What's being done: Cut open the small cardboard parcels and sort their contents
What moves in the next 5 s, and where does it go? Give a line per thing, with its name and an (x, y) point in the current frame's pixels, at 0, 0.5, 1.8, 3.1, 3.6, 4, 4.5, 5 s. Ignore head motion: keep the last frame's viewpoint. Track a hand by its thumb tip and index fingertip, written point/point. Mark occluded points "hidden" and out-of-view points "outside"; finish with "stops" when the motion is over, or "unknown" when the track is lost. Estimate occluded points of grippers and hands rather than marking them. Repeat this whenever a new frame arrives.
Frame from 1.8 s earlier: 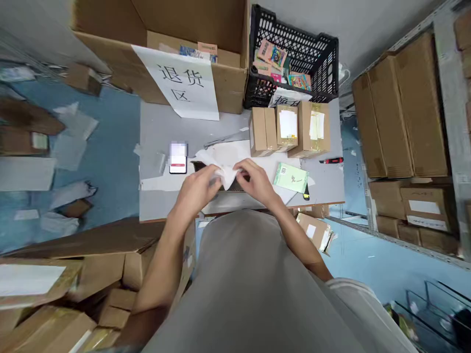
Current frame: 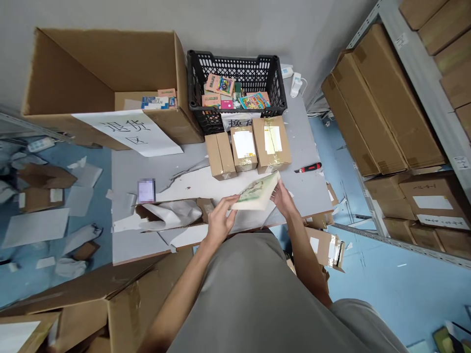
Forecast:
green book: (256, 192) (240, 199) (237, 198) (241, 209) (243, 206) (240, 198) (245, 188) (253, 203)
left hand: (239, 207)/(239, 201) (217, 224)/(225, 211) (229, 210)/(231, 200) (212, 215)/(214, 211) (209, 207)/(216, 201) (212, 199)/(217, 213) (242, 215)/(247, 199) unknown
right hand: (277, 180)/(267, 182) (243, 190)/(247, 182) (246, 198)/(250, 184) (242, 216)/(239, 206) (246, 199)/(243, 195) (250, 190)/(249, 201) (246, 199)/(245, 189) (258, 205)/(254, 195)

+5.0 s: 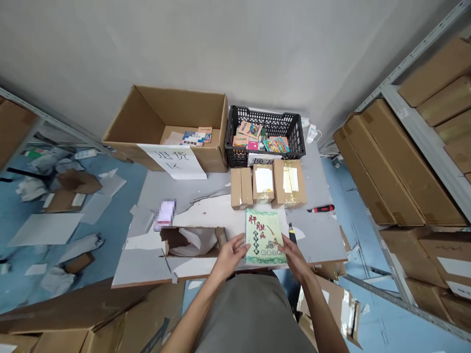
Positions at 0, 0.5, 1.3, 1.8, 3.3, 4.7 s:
opened cardboard box: (193, 241) (193, 241) (196, 240) (223, 267) hidden hidden
white packing paper: (196, 240) (196, 240) (188, 244) (216, 281) hidden hidden
green book: (264, 237) (259, 133) stops
right hand: (276, 243)/(272, 231) (277, 146)/(273, 139) (222, 258)/(230, 233) (249, 297)/(250, 273) (307, 347)/(303, 336) (249, 211)/(254, 201)

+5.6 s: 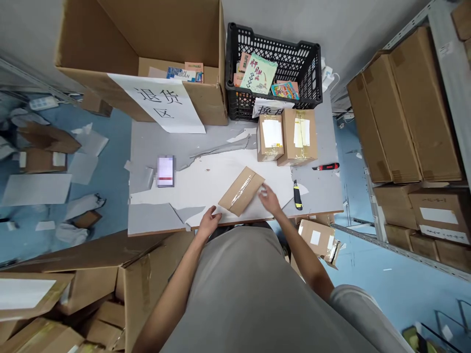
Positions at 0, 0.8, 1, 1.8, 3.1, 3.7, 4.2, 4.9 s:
small plain cardboard parcel: (241, 191) (240, 197) (239, 191) (240, 194) (250, 191) (250, 191) (231, 192) (216, 192)
left hand: (222, 214)/(219, 204) (220, 216)/(220, 200) (220, 209)/(220, 199) (219, 211)/(220, 204) (247, 212)/(249, 199) (247, 213)/(247, 196) (211, 197)/(207, 191) (193, 196)/(192, 193)
right hand: (256, 194)/(257, 184) (259, 208)/(259, 194) (258, 202)/(259, 191) unknown

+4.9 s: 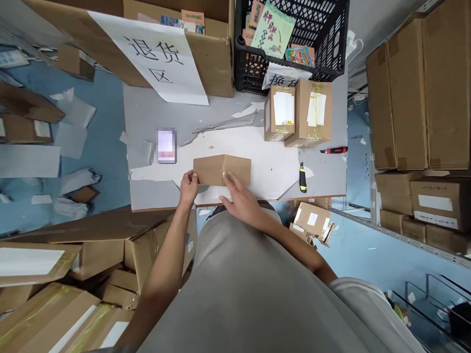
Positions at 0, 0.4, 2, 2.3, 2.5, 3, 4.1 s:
small plain cardboard parcel: (222, 171) (241, 174) (239, 176) stops
narrow parcel with white label: (280, 112) (280, 112) (281, 110) (279, 110) (271, 107) hidden (253, 106)
larger parcel with yellow-taped label: (312, 113) (312, 113) (314, 113) (311, 113) (307, 110) hidden (283, 105)
yellow and black utility knife: (302, 177) (302, 177) (302, 177) (302, 177) (302, 177) (302, 177) (248, 174)
left hand: (196, 173)/(195, 171) (223, 177)/(217, 173) (274, 129)/(266, 122) (274, 124)/(266, 119) (261, 124)/(258, 117) unknown
right hand: (220, 195)/(221, 176) (261, 175)/(262, 172) (321, 135)/(320, 134) (314, 136)/(312, 134) (309, 137)/(306, 133) unknown

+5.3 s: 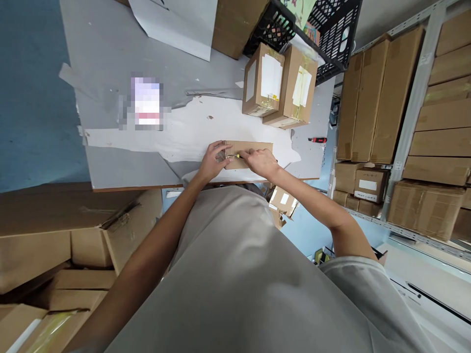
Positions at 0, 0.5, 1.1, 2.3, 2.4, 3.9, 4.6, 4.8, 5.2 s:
yellow and black utility knife: (240, 156) (247, 155) (240, 153) (261, 151) (258, 150) (245, 153) (269, 155) (272, 155) (279, 156)
left hand: (233, 159)/(231, 147) (232, 158)/(228, 145) (233, 158)/(227, 145) (232, 156)/(225, 145) (232, 156)/(226, 145) (234, 159)/(228, 147) (237, 150)/(230, 149) (240, 150)/(232, 149) (243, 149)/(231, 147)
right hand: (248, 158)/(241, 153) (254, 157)/(245, 153) (247, 154)/(239, 153) (266, 152)/(259, 152) (259, 152)/(254, 151) (252, 155)/(240, 152) (274, 155)/(266, 159) (278, 156)/(269, 159) (283, 156)/(274, 157)

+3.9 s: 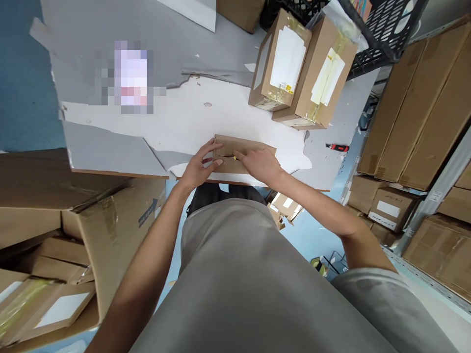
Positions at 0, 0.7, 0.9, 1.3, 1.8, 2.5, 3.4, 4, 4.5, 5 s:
small plain cardboard parcel: (241, 156) (248, 159) (250, 160) (251, 159) (251, 159) (250, 159) (251, 159) (250, 160) (243, 157) (264, 157)
yellow and black utility knife: (237, 157) (264, 162) (267, 163) (275, 164) (266, 162) (282, 165) (283, 164) (284, 163) (287, 166) (293, 160)
left hand: (223, 161)/(222, 145) (230, 151)/(225, 147) (233, 151)/(227, 147) (236, 151)/(227, 144) (235, 153)/(226, 147) (232, 152)/(226, 146) (235, 152)/(226, 147) (235, 152)/(226, 146) (226, 149)/(214, 143) unknown
right hand: (246, 160)/(235, 152) (275, 164)/(265, 165) (280, 164)/(269, 165) (287, 165)/(277, 164) (278, 164)/(268, 163) (288, 168)/(281, 162) (287, 167)/(282, 163) (287, 168)/(280, 163) (281, 163)/(280, 168) (285, 160)/(282, 161)

